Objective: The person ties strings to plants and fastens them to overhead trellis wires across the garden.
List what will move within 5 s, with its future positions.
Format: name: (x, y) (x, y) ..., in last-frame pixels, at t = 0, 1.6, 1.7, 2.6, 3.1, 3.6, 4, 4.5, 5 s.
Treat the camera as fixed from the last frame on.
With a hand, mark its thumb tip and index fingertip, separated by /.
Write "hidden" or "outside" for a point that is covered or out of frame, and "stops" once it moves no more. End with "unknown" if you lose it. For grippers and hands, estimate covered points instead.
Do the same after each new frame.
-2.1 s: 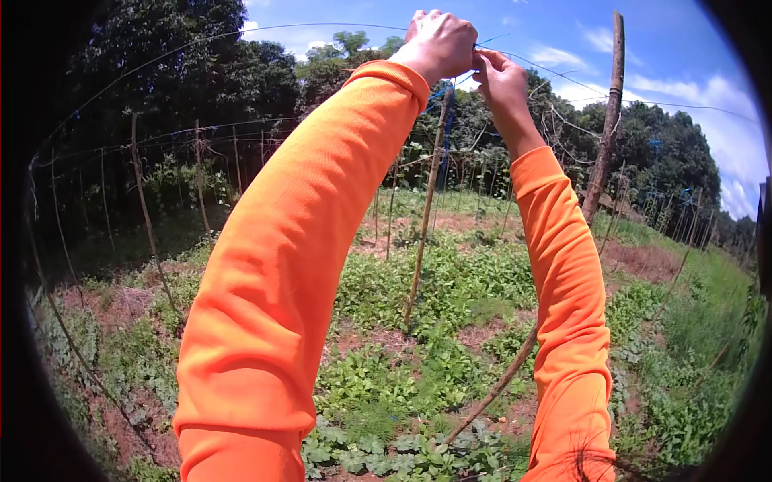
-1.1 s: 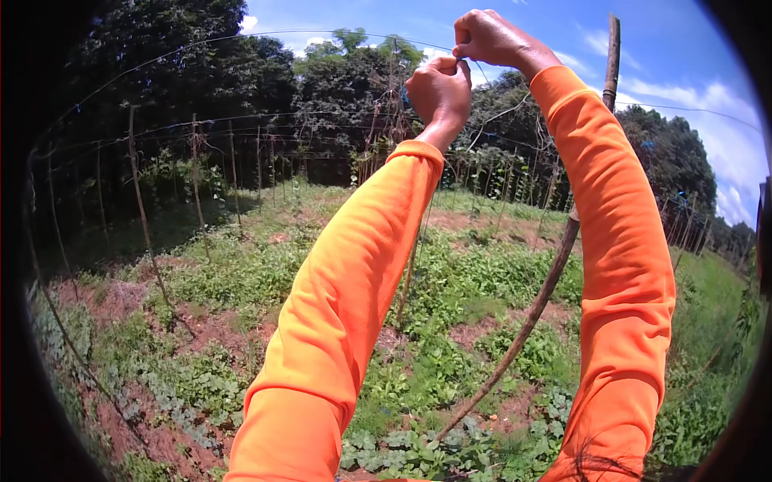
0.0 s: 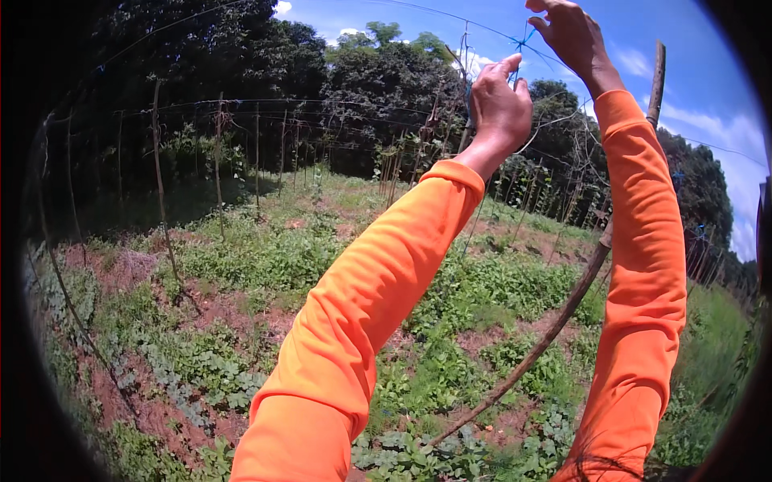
blue string: hidden hidden hidden (204, 465) (188, 445) outside outside outside outside
left hand: (518, 77)/(516, 63) outside outside (204, 466)/(207, 452) (146, 426)/(150, 432) (178, 481)/(173, 481) (179, 481)/outside stops
right hand: (538, 15)/(547, 17) outside outside (210, 469)/(213, 472) (246, 461)/(248, 464) (264, 480)/outside (290, 457)/(292, 448) (287, 465)/(289, 467) (310, 474)/(318, 474)

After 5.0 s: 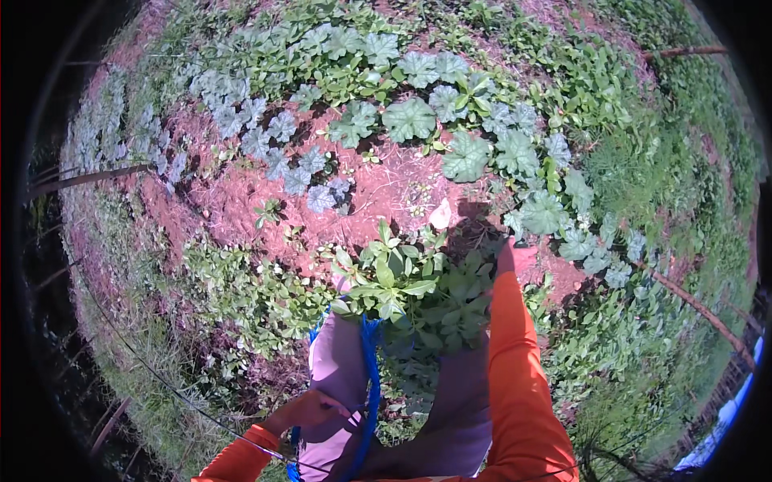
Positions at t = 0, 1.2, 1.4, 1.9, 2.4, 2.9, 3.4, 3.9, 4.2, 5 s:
blue string: (344, 416) (377, 401) (393, 423) (360, 436) (281, 448) (312, 439) (599, 288) (660, 349) (672, 359) (668, 364)
left hand: (341, 410)/(348, 411) (378, 412)/(379, 408) (387, 423)/(385, 418) (268, 392)/(274, 389) (260, 443)/(271, 425) (305, 454)/(306, 442) (611, 267)/(593, 262) (666, 324)/(645, 306) (665, 365)/(652, 352) (663, 344)/(650, 323)
right hand: (514, 242)/(525, 243) (396, 376)/(391, 360) (403, 430)/(398, 421) (512, 475)/(505, 462) (284, 468)/(277, 460) (332, 435)/(325, 426) (624, 291)/(638, 247) (661, 378)/(664, 375) (684, 371)/(685, 358) (671, 402)/(677, 399)

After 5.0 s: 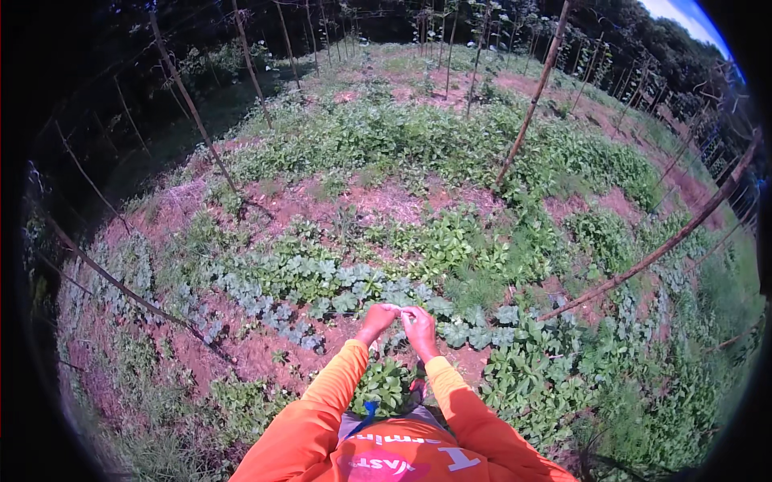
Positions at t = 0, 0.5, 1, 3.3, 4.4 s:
blue string: (401, 311) (400, 326) (521, 130) hidden hidden
left hand: (399, 310)/(399, 311) (394, 322)/(391, 324) (397, 72)/(431, 51) unknown
right hand: (403, 314)/(404, 312) (406, 314)/(399, 322) (540, 110)/(540, 123) unknown

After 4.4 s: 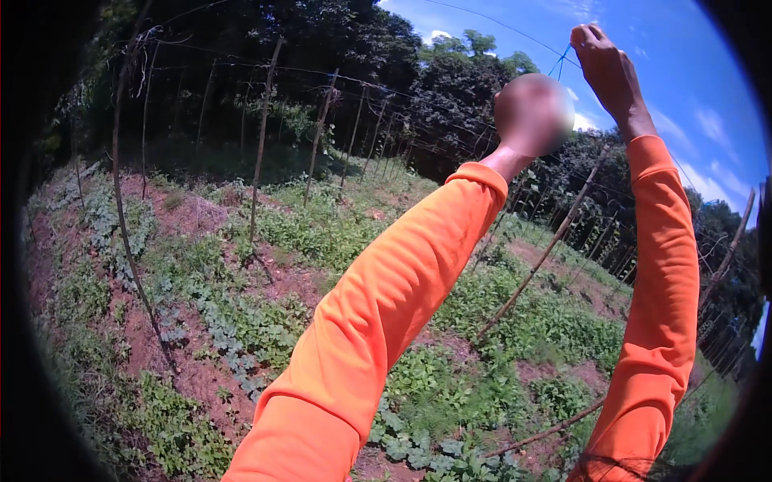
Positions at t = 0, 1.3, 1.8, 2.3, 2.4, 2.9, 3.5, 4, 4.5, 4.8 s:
blue string: (563, 58) hidden hidden hidden hidden hidden hidden hidden hidden (481, 348)
blue string: hidden hidden hidden (179, 359) (161, 324) (200, 331) (163, 346) (213, 335) (254, 357) (255, 349)
left hand: (551, 87)/(552, 92) outside (170, 468)/(176, 470) (154, 371)/(161, 365) (162, 350)/(171, 350) (132, 299)/(130, 308) (156, 337)/(165, 344) (210, 288)/(206, 287) (255, 347)/(253, 348) (257, 341)/(256, 341)
right hand: (577, 39)/(581, 33) (207, 479)/(208, 481) (180, 424)/(180, 428) (196, 355)/(196, 360) (169, 336)/(167, 339) (321, 356)/(327, 354) (164, 352)/(165, 352) (241, 394)/(244, 393) (248, 357)/(252, 359) (257, 353)/(258, 352)

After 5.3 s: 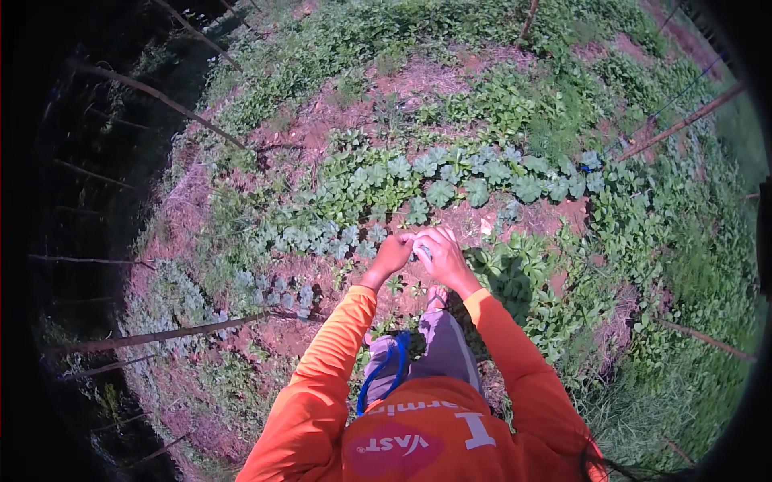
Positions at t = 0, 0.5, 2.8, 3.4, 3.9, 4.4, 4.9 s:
blue string: (416, 243) (415, 233) (430, 233) (428, 236) (424, 233) (425, 230) (433, 301)
left hand: (417, 240)/(418, 241) (414, 238)/(409, 236) (363, 233)/(368, 219) (420, 237)/(418, 232) (402, 248)/(405, 241) (397, 267)/(396, 258) (426, 346)/(429, 337)
right hand: (419, 248)/(422, 244) (418, 226)/(423, 226) (442, 236)/(444, 239) (434, 240)/(437, 239) (432, 220)/(427, 220) (425, 232)/(422, 234) (444, 292)/(441, 292)

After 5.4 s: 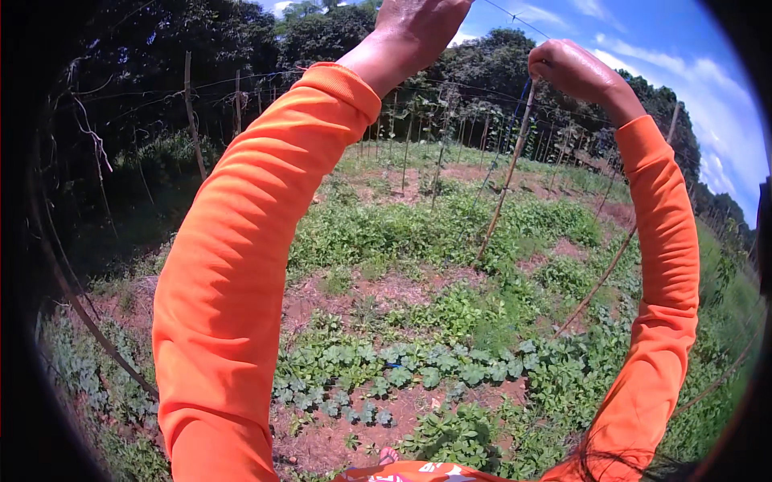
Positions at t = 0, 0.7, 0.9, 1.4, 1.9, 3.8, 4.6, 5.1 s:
blue string: (526, 96) (451, 60) (446, 62) (456, 107) (456, 109) hidden hidden hidden
left hand: outside (493, 2)/outside (488, 7)/(485, 4) (488, 19)/(488, 18) (478, 24)/(474, 23) (420, 301)/(430, 283) outside outside
right hand: (536, 65)/(538, 70) outside (483, 17)/(478, 15) (495, 24)/(495, 23) (476, 20)/(470, 3) unknown

